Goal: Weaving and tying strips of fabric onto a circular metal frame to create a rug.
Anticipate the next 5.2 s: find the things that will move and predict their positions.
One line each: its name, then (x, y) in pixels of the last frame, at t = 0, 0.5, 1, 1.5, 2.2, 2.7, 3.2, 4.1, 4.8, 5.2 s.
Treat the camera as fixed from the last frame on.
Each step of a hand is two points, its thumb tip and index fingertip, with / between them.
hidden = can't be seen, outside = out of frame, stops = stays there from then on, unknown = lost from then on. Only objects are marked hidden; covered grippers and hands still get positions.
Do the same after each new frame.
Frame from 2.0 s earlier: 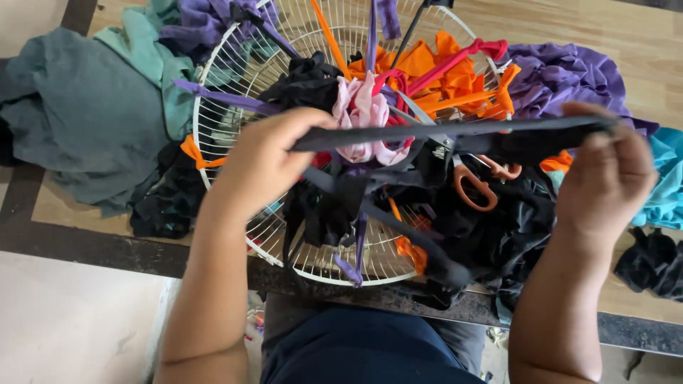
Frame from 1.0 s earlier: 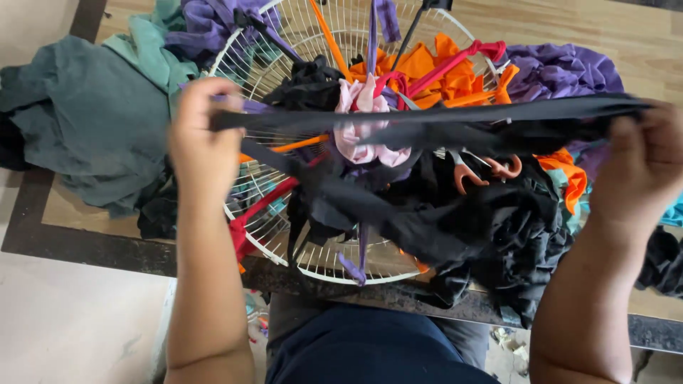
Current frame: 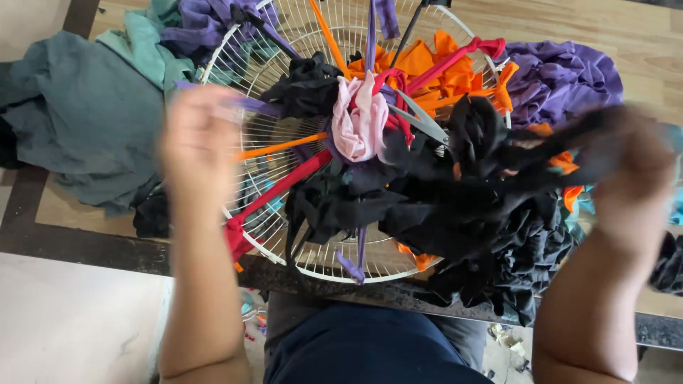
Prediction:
black fabric strip: (523, 165) (466, 170) (470, 125) (292, 105) (451, 184) (457, 186) (453, 190) (439, 201) (445, 207) (441, 211)
left hand: (226, 106)/(232, 99) (427, 168)/(438, 169) (311, 166)/(318, 171) (159, 93)/(210, 82) (436, 192)/(432, 179) (448, 211)/(450, 195) (436, 201)/(434, 188) (428, 203)/(427, 187) (436, 209)/(437, 199) (431, 220)/(430, 209)
right hand: (589, 142)/(586, 126) (518, 180)/(507, 180) (641, 122)/(609, 125) (488, 180)/(476, 171) (464, 187)/(464, 183) (466, 192)/(463, 184) (466, 198)/(460, 185) (446, 204)/(442, 198) (450, 214)/(460, 210) (451, 211)/(447, 208)

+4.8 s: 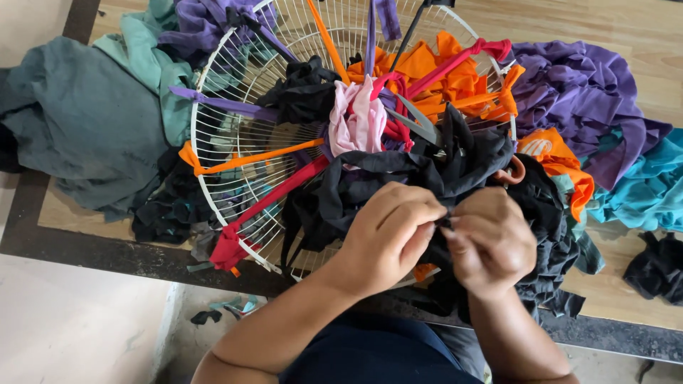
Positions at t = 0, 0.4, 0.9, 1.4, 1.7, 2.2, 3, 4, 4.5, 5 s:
black fabric strip: (444, 219) (441, 222) (430, 219) (425, 239) (428, 235) (439, 232) (439, 225) (444, 184) (421, 201) (446, 196)
left hand: (434, 221)/(435, 212) (430, 231)/(429, 220) (420, 228)/(417, 217) (418, 236)/(425, 225) (416, 239)/(423, 226) (419, 249)/(433, 231) (427, 230)/(438, 214) (328, 204)/(330, 189) (399, 212)/(404, 195) (428, 221)/(393, 204)
right hand: (449, 226)/(460, 222) (451, 222)/(447, 219) (442, 221)/(438, 218) (442, 244)/(444, 234) (437, 232)/(436, 224) (457, 221)/(454, 220) (468, 204)/(464, 205) (671, 137)/(643, 161) (416, 222)/(421, 199) (465, 209)/(464, 200)

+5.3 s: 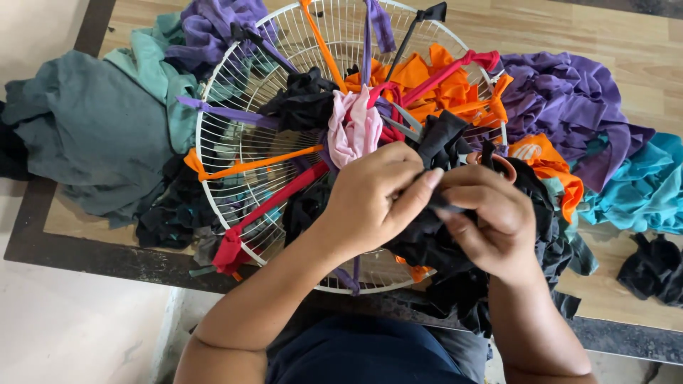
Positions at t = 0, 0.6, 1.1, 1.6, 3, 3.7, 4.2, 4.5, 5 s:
black fabric strip: (440, 201) (465, 178) (436, 192) (417, 171) (461, 159) (433, 203) (446, 198) (444, 199) (445, 213)
left hand: (438, 177)/(421, 180) (371, 158)/(369, 171) (409, 180)/(396, 204) (323, 138)/(294, 164) (363, 140)/(359, 146) (428, 197)/(409, 188) (436, 212)/(419, 203) (433, 210)/(424, 195) (421, 220)/(422, 214)
right hand: (442, 217)/(445, 204) (642, 167)/(633, 168) (472, 205)/(468, 195) (578, 153)/(560, 160) (632, 174)/(593, 193) (433, 222)/(449, 216) (455, 211)/(453, 203) (449, 209)/(442, 213) (460, 228)/(450, 232)

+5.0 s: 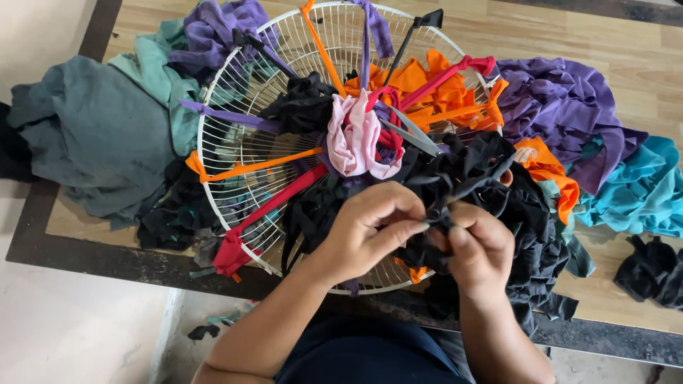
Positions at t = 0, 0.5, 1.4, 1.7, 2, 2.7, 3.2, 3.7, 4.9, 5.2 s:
black fabric strip: (440, 218) (448, 214) (441, 233) (436, 244) (438, 240) (438, 234) (426, 227) (417, 227) (419, 221) (429, 225)
left hand: (417, 225)/(417, 219) (432, 233)/(433, 222) (432, 235)/(429, 226) (435, 252)/(433, 235) (431, 252)/(435, 232) (430, 229)/(423, 226) (424, 228)/(412, 226) (400, 209)/(401, 217) (408, 210)/(401, 202) (412, 231)/(406, 219)
right hand: (454, 232)/(445, 237) (468, 221)/(455, 229) (443, 233)/(450, 227) (444, 241)/(450, 235) (448, 235)/(454, 231) (459, 229)/(458, 229) (428, 242)/(439, 227) (426, 241)/(443, 245) (420, 241)/(420, 210) (437, 239)/(448, 223)

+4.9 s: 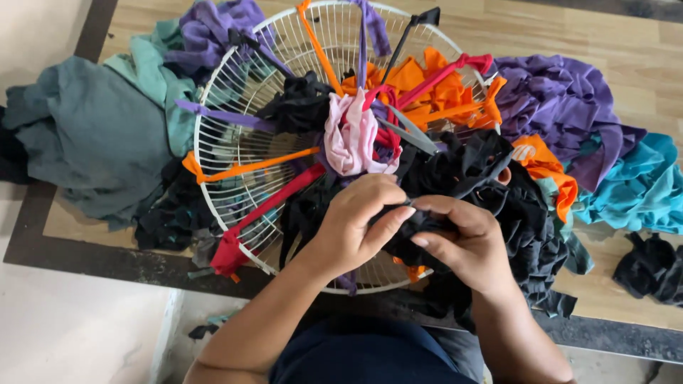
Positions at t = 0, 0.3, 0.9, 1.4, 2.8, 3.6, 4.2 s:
black fabric strip: (418, 220) (428, 224) (437, 213) (435, 202) (448, 217) (432, 230) (442, 235)
left hand: (407, 209)/(399, 200) (411, 230)/(404, 217) (412, 218)/(426, 205) (414, 216)/(412, 192) (434, 226)/(444, 219) (426, 243)/(414, 235) (426, 253)/(418, 239)
right hand: (419, 239)/(419, 209) (436, 238)/(447, 222) (451, 219)/(460, 211) (458, 216)/(458, 197) (480, 218)/(461, 226) (463, 204)/(474, 157) (485, 186)/(481, 167)

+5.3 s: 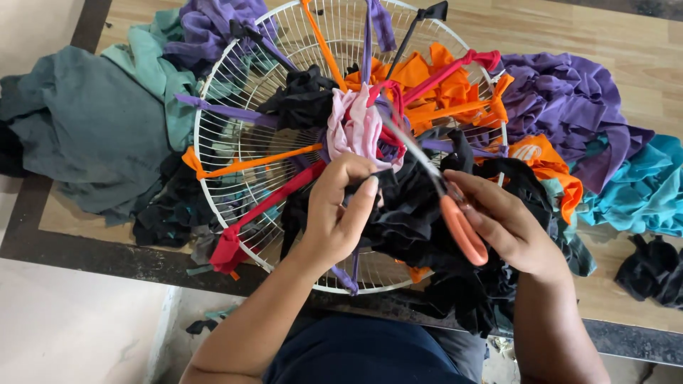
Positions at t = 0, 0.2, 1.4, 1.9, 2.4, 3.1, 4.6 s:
black fabric strip: (393, 197) (384, 188) (390, 171) (393, 177) (396, 178) (397, 185) (410, 191)
orange-handled scissors: (439, 181) (435, 193) (412, 193) (420, 194) (425, 194) (433, 203) (445, 177)
left hand: (373, 183)/(374, 180) (366, 174)/(365, 176) (382, 170)/(376, 161) (394, 176)/(385, 167) (398, 176)/(389, 168) (393, 185)/(386, 173) (394, 198)/(404, 185)
right hand: (470, 215)/(453, 177) (462, 247)/(450, 186) (422, 276)/(417, 198) (431, 275)/(421, 199) (438, 270)/(424, 201) (470, 269)/(442, 209) (442, 235)/(442, 182)

